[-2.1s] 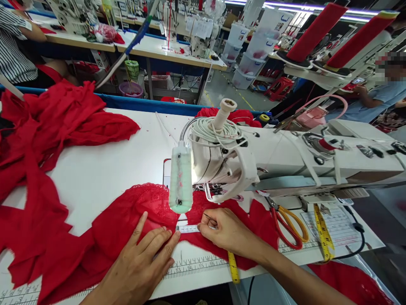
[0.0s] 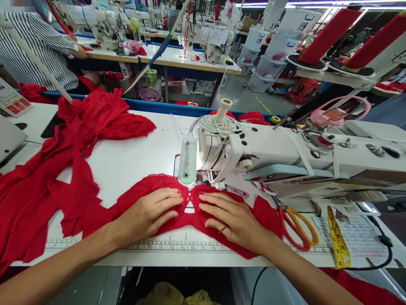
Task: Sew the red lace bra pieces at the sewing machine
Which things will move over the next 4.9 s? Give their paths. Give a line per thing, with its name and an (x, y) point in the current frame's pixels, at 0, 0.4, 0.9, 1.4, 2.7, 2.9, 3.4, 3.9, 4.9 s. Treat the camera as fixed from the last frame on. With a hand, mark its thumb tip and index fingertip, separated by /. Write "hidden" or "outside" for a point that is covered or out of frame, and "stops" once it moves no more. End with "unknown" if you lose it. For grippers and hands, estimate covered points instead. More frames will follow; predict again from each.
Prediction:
left hand: (175, 211)/(186, 200) (169, 238)/(184, 201) (170, 235)/(185, 201) (170, 233)/(185, 201) (177, 213)/(184, 208) (177, 215)/(185, 209) (179, 220)/(188, 207) (178, 218)/(180, 212) (182, 208)/(177, 195)
right hand: (205, 223)/(196, 207) (206, 239)/(196, 202) (207, 243)/(197, 203) (204, 240)/(196, 206) (196, 215)/(194, 205) (196, 215)/(194, 204) (196, 215)/(196, 204) (197, 214)/(198, 206) (227, 199)/(219, 191)

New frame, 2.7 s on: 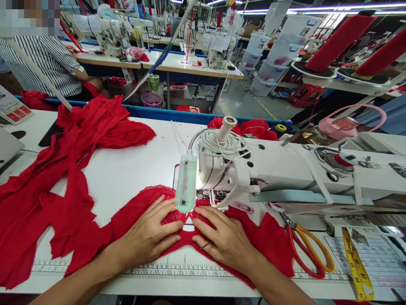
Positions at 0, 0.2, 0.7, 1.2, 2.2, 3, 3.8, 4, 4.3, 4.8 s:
red lace bra: (188, 233) (188, 233) (189, 233) (188, 234) (189, 238) outside outside outside outside outside
left hand: (175, 232)/(183, 226) (176, 234)/(184, 227) (177, 240)/(187, 225) (176, 239)/(178, 232) (182, 225)/(176, 211) (129, 266)/(126, 250) outside/(111, 296) outside/(120, 304) outside/(131, 304) (153, 282)/(155, 289)
right hand: (196, 234)/(194, 222) (196, 234)/(194, 221) (196, 235)/(196, 221) (197, 233)/(199, 223) (230, 215)/(222, 206) (139, 264)/(135, 250) (130, 296)/(127, 299) outside outside (167, 286)/(163, 300)

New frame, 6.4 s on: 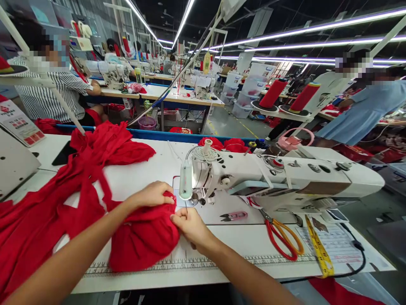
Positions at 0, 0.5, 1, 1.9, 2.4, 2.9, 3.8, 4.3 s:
red lace bra: (145, 233) (160, 234) (159, 232) (158, 231) (158, 232) (156, 233) (155, 233) (152, 236)
pink thread snips: (234, 216) (234, 216) (234, 216) (234, 216) (234, 216) (221, 220) (190, 228) (190, 228)
left hand: (172, 196)/(169, 198) (179, 199)/(175, 202) (183, 220)/(187, 213) (179, 219)/(186, 216) (179, 220)/(186, 218) (179, 223)/(185, 221) (177, 204)/(179, 195) (177, 209)/(181, 196)
right hand: (170, 214)/(176, 222) (212, 216)/(200, 210) (196, 223)/(188, 223) (189, 210)/(189, 211) (192, 215)/(188, 216) (222, 211)/(215, 209) (183, 225)/(192, 236) (183, 224)/(191, 236)

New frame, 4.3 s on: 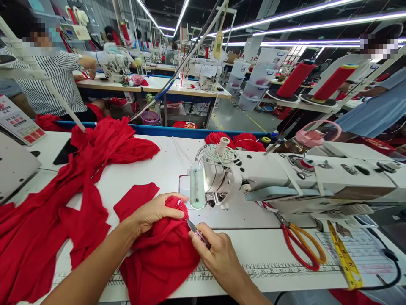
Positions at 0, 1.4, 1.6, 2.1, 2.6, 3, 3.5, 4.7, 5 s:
left hand: (186, 216)/(189, 199) (187, 217)/(189, 200) (186, 217)/(189, 201) (187, 218)/(190, 202) (187, 219)/(190, 202) (190, 224)/(192, 206) (190, 235)/(196, 212) (192, 216)/(193, 203) (192, 217)/(193, 204)
right hand: (193, 232)/(201, 245) (192, 231)/(204, 245) (192, 231)/(203, 245) (192, 230)/(200, 246) (196, 229)/(205, 241) (201, 228)/(197, 235) (200, 228)/(198, 234) (199, 233)/(205, 249) (200, 233)/(205, 249)

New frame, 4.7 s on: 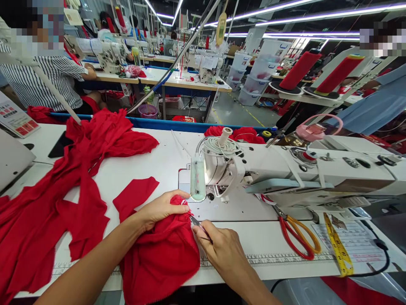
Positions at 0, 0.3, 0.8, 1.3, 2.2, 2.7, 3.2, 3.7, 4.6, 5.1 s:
pink thread snips: (201, 228) (201, 227) (201, 227) (201, 227) (201, 228) (212, 228) (201, 219) (200, 220) (247, 214) (247, 214)
left hand: (191, 209)/(192, 196) (192, 210)/(192, 197) (191, 210)/(192, 198) (192, 210)/(191, 198) (192, 212)/(190, 199) (193, 213)/(191, 200) (194, 226)/(197, 205) (193, 227)/(198, 204) (195, 208)/(199, 193) (191, 202)/(191, 197)
right hand: (198, 225)/(204, 241) (199, 225)/(204, 241) (198, 224)/(204, 240) (198, 224)/(204, 240) (199, 225)/(209, 243) (200, 229)/(207, 237) (201, 219)/(197, 222) (202, 219)/(195, 219) (194, 216)/(195, 223) (199, 219)/(194, 217)

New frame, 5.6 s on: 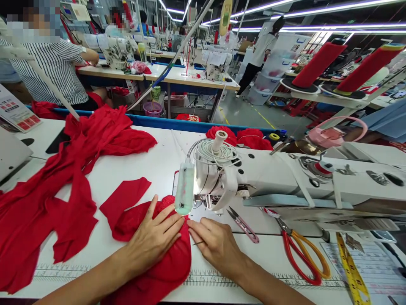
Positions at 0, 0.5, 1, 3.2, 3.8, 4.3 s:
red lace bra: (151, 246) (150, 244) (148, 241) (159, 221) (159, 219) (159, 217)
left hand: (177, 229)/(187, 221) (177, 229)/(186, 219) (177, 223)/(187, 218) (184, 214)/(193, 204) (187, 214)/(193, 204) (188, 214)/(192, 207)
right hand: (194, 227)/(187, 222) (194, 218)/(188, 220) (197, 220)/(189, 215) (210, 210)/(207, 216) (204, 216)/(192, 205) (230, 232)/(208, 221)

